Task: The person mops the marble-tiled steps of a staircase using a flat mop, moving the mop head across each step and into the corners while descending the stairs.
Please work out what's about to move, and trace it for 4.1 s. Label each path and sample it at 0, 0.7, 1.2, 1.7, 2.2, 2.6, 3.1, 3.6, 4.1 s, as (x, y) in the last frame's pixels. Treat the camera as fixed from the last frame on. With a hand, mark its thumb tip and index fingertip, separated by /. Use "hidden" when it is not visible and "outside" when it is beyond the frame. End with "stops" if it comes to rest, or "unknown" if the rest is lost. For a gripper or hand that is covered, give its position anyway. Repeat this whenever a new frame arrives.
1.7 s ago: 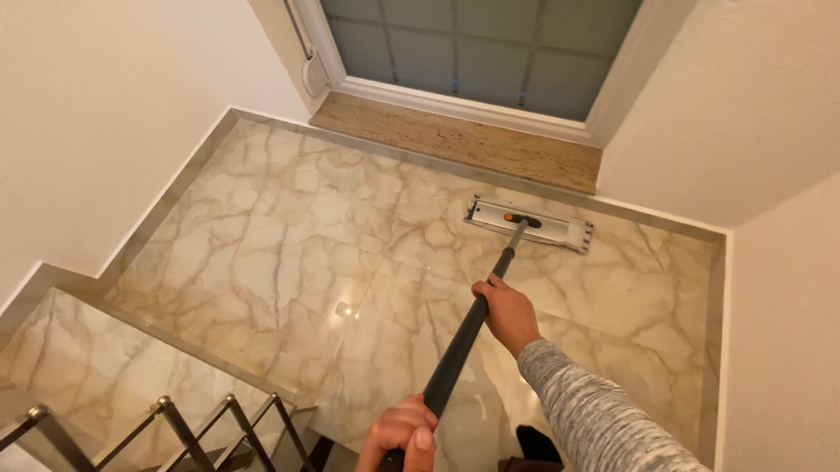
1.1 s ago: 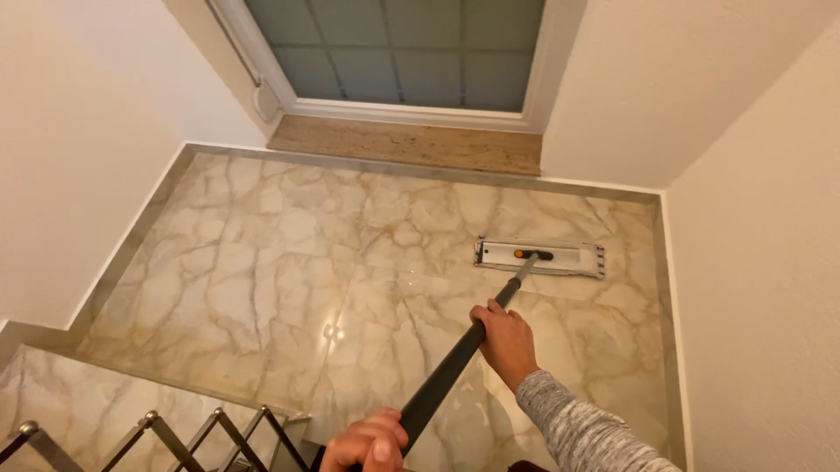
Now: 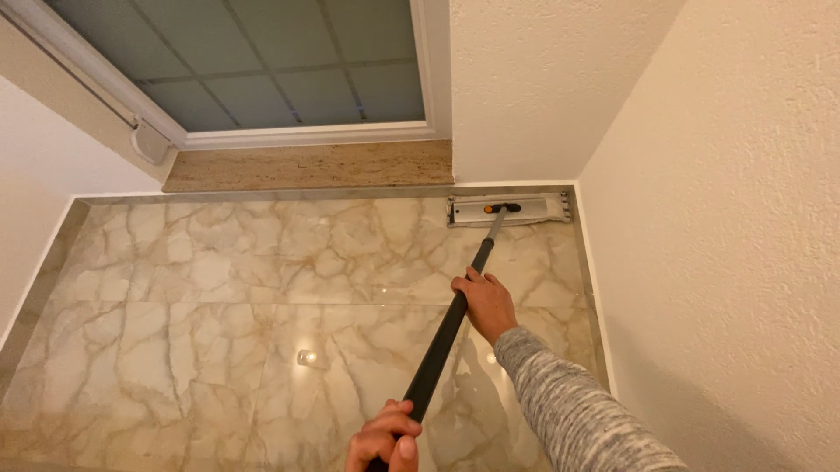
flat mop with dark gray handle: (457, 308) (474, 342) (459, 397) (447, 449) (463, 446) (459, 364) (454, 305) (467, 333) (441, 438)
left hand: (403, 441)/(399, 460) outside outside outside outside outside (417, 382)/(415, 397) (427, 451)/(426, 469) outside
right hand: (467, 298)/(462, 297) (474, 329)/(467, 322) (463, 367)/(458, 364) (461, 407)/(457, 406) (467, 406)/(459, 404) (467, 347)/(459, 344) (463, 305)/(453, 296) (472, 316)/(465, 308) (447, 392)/(447, 389)

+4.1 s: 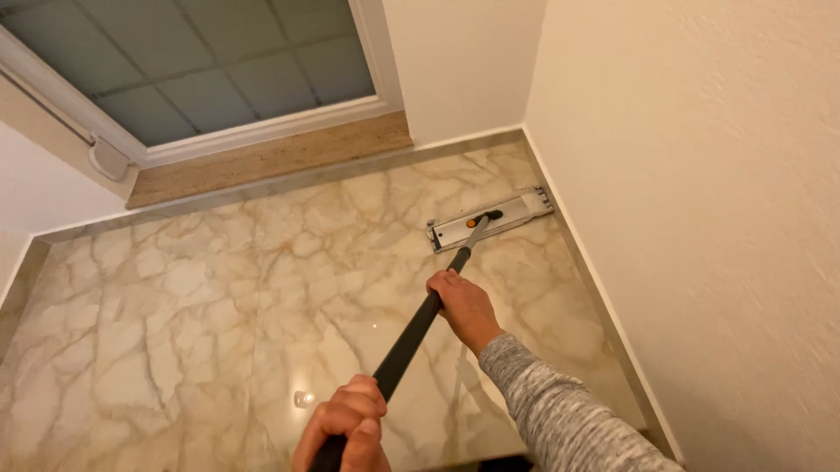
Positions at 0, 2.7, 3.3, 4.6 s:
flat mop with dark gray handle: (430, 305) outside outside outside
right hand: (437, 306)/(434, 297) outside (531, 387)/(545, 380) (554, 417)/(547, 397)

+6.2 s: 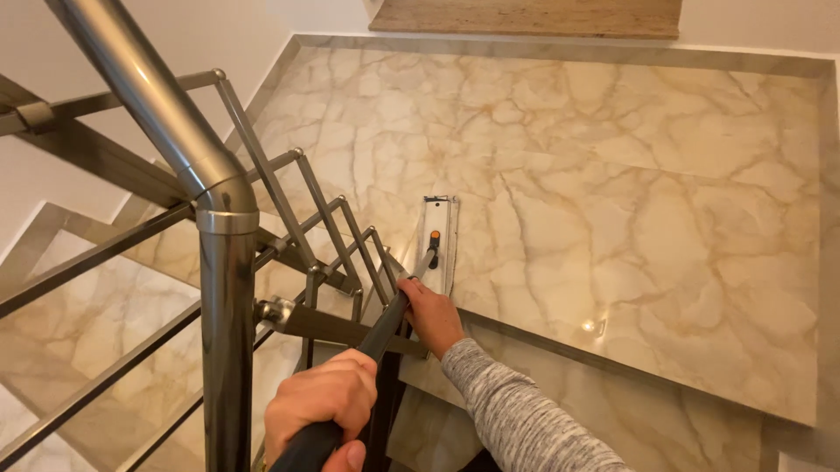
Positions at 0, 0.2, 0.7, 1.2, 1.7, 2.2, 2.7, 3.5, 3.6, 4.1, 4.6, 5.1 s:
flat mop with dark gray handle: (392, 315) (415, 319) (581, 330) (749, 365) (776, 359) (603, 288) (450, 258) (446, 321) (473, 334) (620, 379) (756, 398) (805, 397)
left hand: (361, 448)/(347, 441) (389, 451)/(374, 449) outside outside outside (615, 351)/(583, 360) (392, 314)/(398, 330) (369, 442)/(381, 450) (416, 468)/outside outside outside outside
right hand: (410, 308)/(400, 288) (423, 307)/(420, 292) (559, 315)/(556, 290) (685, 342)/(687, 312) (734, 346)/(734, 322) (606, 291)/(602, 268) (472, 265)/(465, 243) (456, 315)/(455, 301) (478, 321)/(480, 308) (598, 347)/(597, 322) (709, 363)/(709, 342) (750, 382)/(759, 353)

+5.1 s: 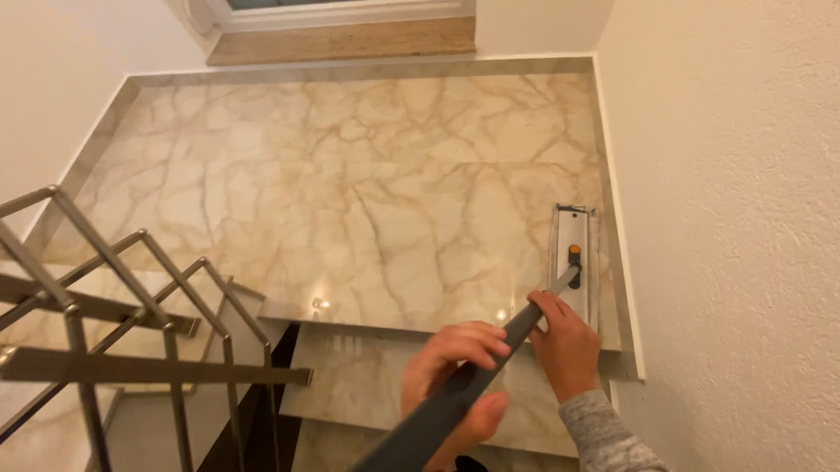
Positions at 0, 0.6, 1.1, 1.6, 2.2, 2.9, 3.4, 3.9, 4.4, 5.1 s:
flat mop with dark gray handle: (522, 323) (497, 334) (474, 380) (383, 416) (267, 451) (207, 466) (350, 424) (489, 413) (555, 434) outside
left hand: (506, 400)/(492, 371) (451, 401)/(439, 414) (436, 466)/(424, 471) outside outside outside outside outside outside outside
right hand: (536, 325)/(533, 298) (522, 327)/(523, 300) (499, 356)/(513, 327) (414, 367)/(428, 347) (321, 399)/(314, 371) (254, 410)/(246, 398) (378, 376)/(376, 361) (497, 369)/(492, 355) (553, 385)/(552, 370) (538, 435)/(544, 425)

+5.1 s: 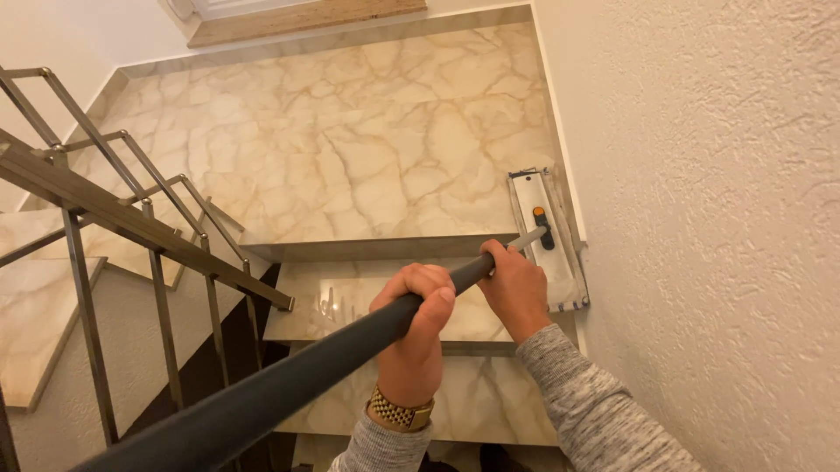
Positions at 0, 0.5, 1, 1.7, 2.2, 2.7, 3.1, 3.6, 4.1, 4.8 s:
flat mop with dark gray handle: (470, 273) (432, 313) (419, 324) (430, 308) (433, 306) (380, 307) (288, 308) (219, 314) (229, 310) (350, 301)
left hand: (446, 289)/(436, 315) (400, 337)/(396, 358) (397, 334)/(391, 357) (417, 311)/(406, 330) (407, 316)/(397, 343) (307, 316)/(301, 340) (185, 314)/(185, 340) (113, 328)/(114, 352) (123, 319)/(129, 343) (277, 304)/(280, 330)
right hand: (481, 271)/(486, 260) (447, 314)/(452, 304) (433, 329)/(432, 318) (447, 314)/(446, 306) (455, 315)/(453, 285) (424, 311)/(420, 287) (344, 310)/(339, 288) (278, 317)/(268, 299) (286, 315)/(279, 298) (390, 308)/(383, 290)

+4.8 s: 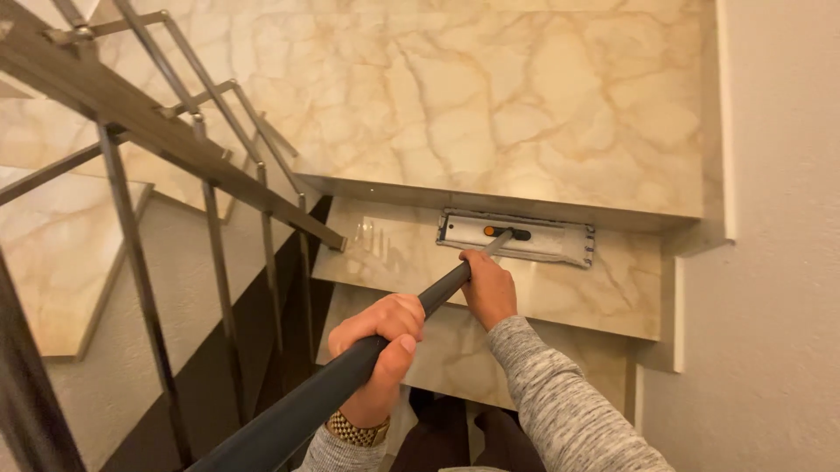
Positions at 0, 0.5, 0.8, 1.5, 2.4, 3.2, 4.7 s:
flat mop with dark gray handle: (446, 286) (526, 299) (538, 306) (495, 350) (324, 362) (287, 368) (515, 342)
left hand: (413, 333)/(404, 357) (554, 363)/(531, 386) (572, 376)/(544, 397) (463, 421)/(450, 443) (182, 465)/outside outside (522, 458)/(504, 470)
right hand: (468, 279)/(462, 258) (531, 284)/(522, 266) (543, 292)/(535, 270) (513, 328)/(514, 317) (378, 334)/(375, 315) (343, 337)/(334, 323) (531, 313)/(516, 292)

